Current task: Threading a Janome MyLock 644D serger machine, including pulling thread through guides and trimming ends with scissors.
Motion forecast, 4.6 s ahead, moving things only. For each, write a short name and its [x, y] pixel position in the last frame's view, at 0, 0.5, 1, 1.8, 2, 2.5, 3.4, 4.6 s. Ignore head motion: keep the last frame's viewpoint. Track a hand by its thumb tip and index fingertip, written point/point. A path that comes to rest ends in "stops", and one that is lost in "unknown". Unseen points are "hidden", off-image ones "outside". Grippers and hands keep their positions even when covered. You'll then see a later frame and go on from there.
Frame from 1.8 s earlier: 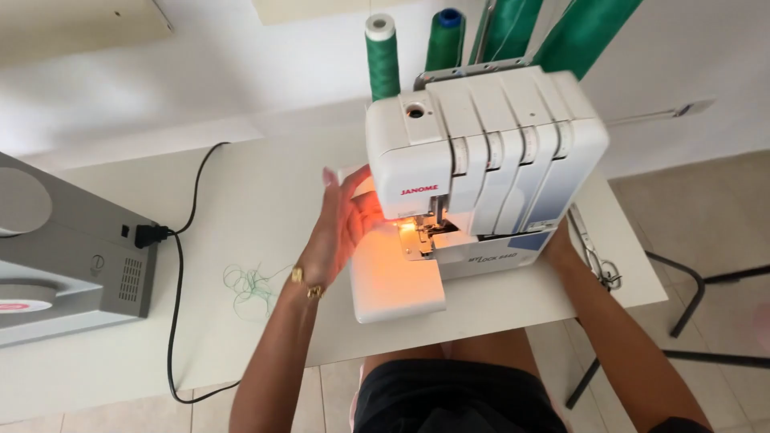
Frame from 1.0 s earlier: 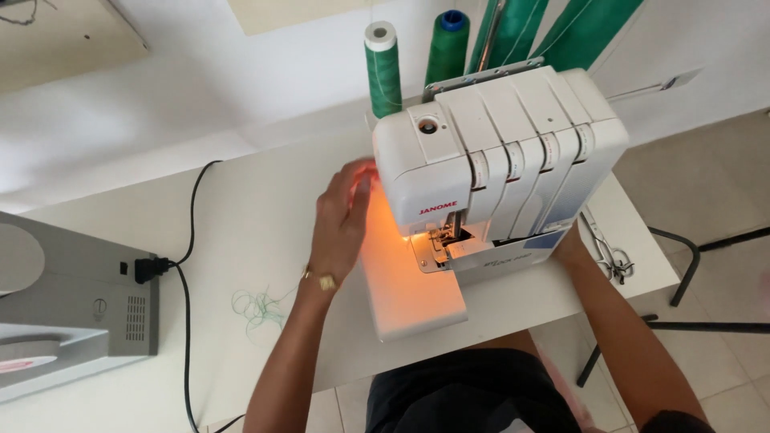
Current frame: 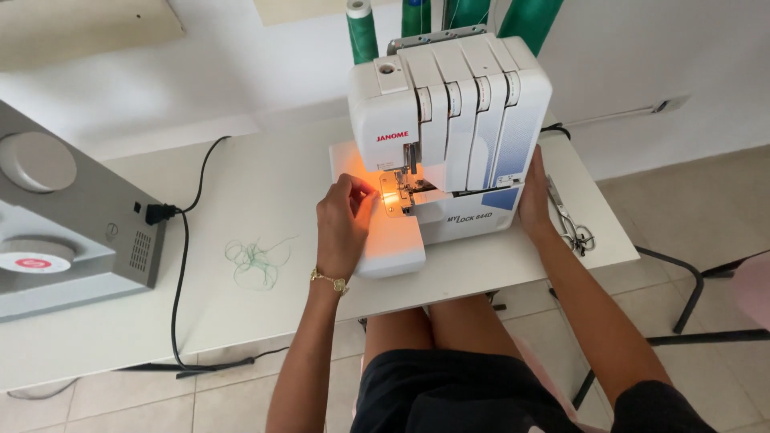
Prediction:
serger front cover: [469, 214] [471, 218] [487, 247] [483, 265] stops
left hand: [375, 196]/[369, 196] [382, 201]/[376, 200] [387, 199]/[381, 200] [378, 209]/[375, 207] [379, 212]/[376, 209] [383, 212]/[377, 210] stops
right hand: [535, 159]/[519, 147] [502, 230]/[517, 183] [521, 245]/[533, 228] [528, 139]/[555, 95] [493, 119]/[509, 75] [517, 109]/[511, 68] [485, 112]/[483, 74] [433, 134]/[426, 90]

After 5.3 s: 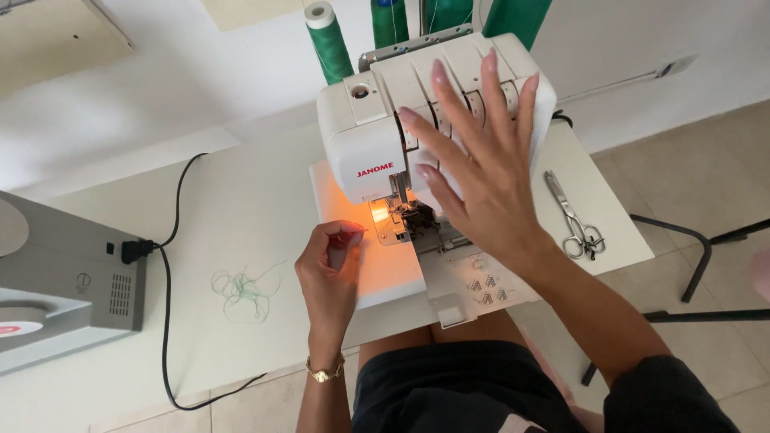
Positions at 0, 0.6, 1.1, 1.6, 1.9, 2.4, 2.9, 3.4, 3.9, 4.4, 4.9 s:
metal scissors: [574, 221] [574, 221] [574, 221] [574, 221] [574, 221] [572, 211] [623, 243] [491, 326] [411, 258] [435, 274] [604, 205]
thin thread tail: [368, 231] [355, 216] [363, 217] [337, 199] [320, 207] [364, 220] [371, 215] [367, 216] [369, 222] hidden hidden
left hand: [360, 242]/[358, 234] [332, 218]/[329, 232] [333, 211]/[323, 228] [277, 198]/[260, 214] [260, 213]/[246, 228] [349, 234]/[338, 215] [359, 225]/[358, 223] [347, 218]/[346, 232] [360, 229]/[357, 238] [304, 232]/[307, 234] [380, 233]/[366, 221]
right hand: [426, 157]/[416, 109] [529, 122]/[526, 163] [517, 149]/[509, 133] [513, 175]/[508, 133] [531, 162]/[527, 127] [575, 221]/[594, 213] [628, 242]/[599, 249] [496, 370]/[449, 316] [391, 274]/[416, 280] [432, 322]/[437, 299] [609, 243]/[611, 200]

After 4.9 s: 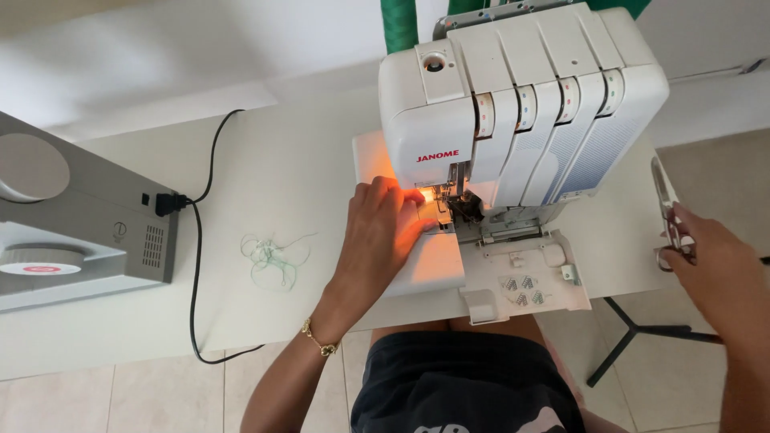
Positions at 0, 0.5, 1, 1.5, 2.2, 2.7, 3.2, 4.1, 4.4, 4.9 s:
metal scissors: [669, 216] [638, 223] [647, 231] stops
thin thread tail: hidden hidden [419, 212] [412, 217] [414, 212] [414, 210] [400, 212] [420, 216] stops
left hand: [422, 219]/[410, 205] [415, 206]/[385, 215] [415, 219]/[407, 227] [398, 222]/[383, 234] [382, 186]/[391, 195] [381, 190]/[384, 201] [375, 205]/[375, 207] [417, 216]/[408, 217] stops
right hand: [665, 257]/[677, 211] [653, 248]/[659, 214] [435, 227]/[434, 217] [439, 218]/[444, 232] [430, 227]/[444, 238] [435, 239]/[435, 238] [456, 215]/[468, 207] [465, 202]/[464, 207] [464, 214]/[464, 220] [476, 205]/[469, 210]

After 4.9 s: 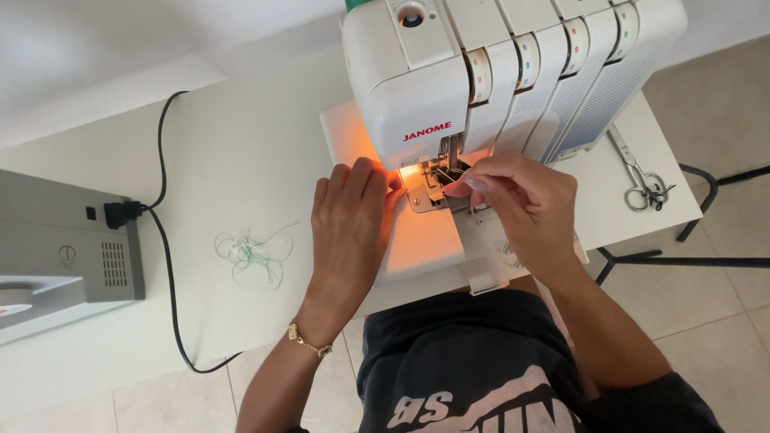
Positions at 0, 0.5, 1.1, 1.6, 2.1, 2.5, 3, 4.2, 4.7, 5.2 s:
thin thread tail: [404, 189] [397, 182] [397, 210] [363, 210] [361, 205] [402, 184] [379, 180] [288, 207] [298, 220] [307, 254]
white needle thread: [448, 177] [464, 186] [475, 189] [475, 190] [488, 216] hidden hidden hidden hidden [498, 187]
left hand: [398, 188]/[388, 191] [379, 184]/[371, 192] [367, 197]/[370, 197] [314, 196]/[316, 199] [317, 213]/[314, 212] [395, 197]/[383, 187] [356, 187]/[350, 186] [144, 223]/[135, 232] [120, 276]/[95, 277] [155, 301]/[133, 319]
right hand: [469, 174]/[462, 181] [487, 225]/[475, 223] [512, 230]/[499, 228] [511, 232]/[498, 232] [556, 255]/[528, 248] [635, 113]/[611, 98] [621, 80]/[599, 75] [568, 95]/[559, 104] [578, 102]/[569, 117] [562, 206]/[546, 188]

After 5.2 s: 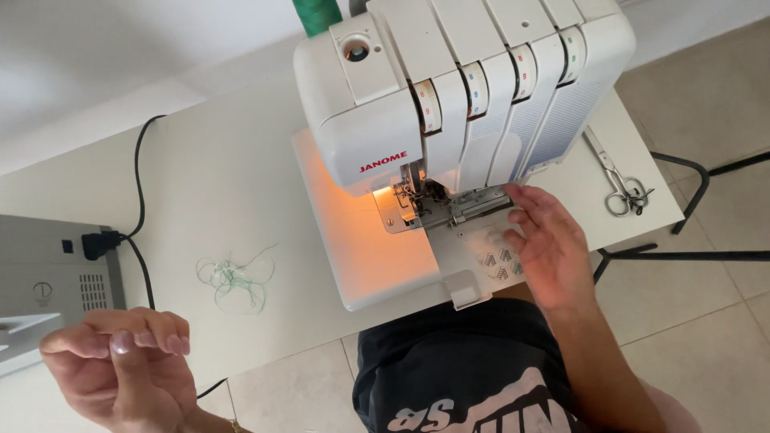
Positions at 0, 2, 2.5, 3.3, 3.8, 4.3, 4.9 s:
thin thread tail: [283, 271] hidden [352, 215] [323, 217] [228, 238] [260, 231] [341, 216]
white needle thread: [475, 192] [461, 187] [475, 186] [468, 185] [473, 180] stops
right hand: [539, 209]/[522, 191] [502, 193]/[489, 188] [508, 181]/[496, 185] [502, 184]/[489, 185] [506, 182]/[496, 186] [510, 177]/[505, 183] [505, 179]/[505, 187]

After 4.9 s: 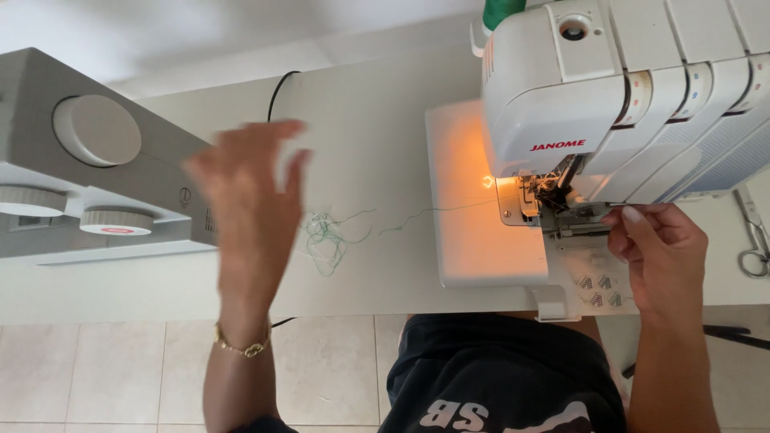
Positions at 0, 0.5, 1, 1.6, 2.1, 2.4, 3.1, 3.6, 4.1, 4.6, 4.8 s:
white needle thread: [596, 206] [593, 207] [585, 208] [628, 219] [577, 209] [560, 222] [544, 227] [560, 220] [557, 219] [556, 221] [549, 223]
left hand: [307, 154]/[312, 141] [426, 192]/[422, 205] [415, 158]/[419, 186] [419, 164]/[426, 190] [445, 171]/[452, 192] [462, 168]/[470, 190] [462, 158]/[470, 183] [389, 117]/[393, 139] [366, 104]/[376, 124] [361, 104]/[371, 123] [358, 104]/[367, 122]
right hand: [627, 211]/[625, 219] [623, 214]/[620, 218] [624, 214]/[612, 211] [676, 239]/[672, 226] [597, 221]/[595, 211] [601, 226]/[602, 223] [573, 231]/[563, 224] [596, 219]/[589, 205] [596, 219]/[592, 208] [586, 224]/[583, 215] [581, 227]/[578, 218]

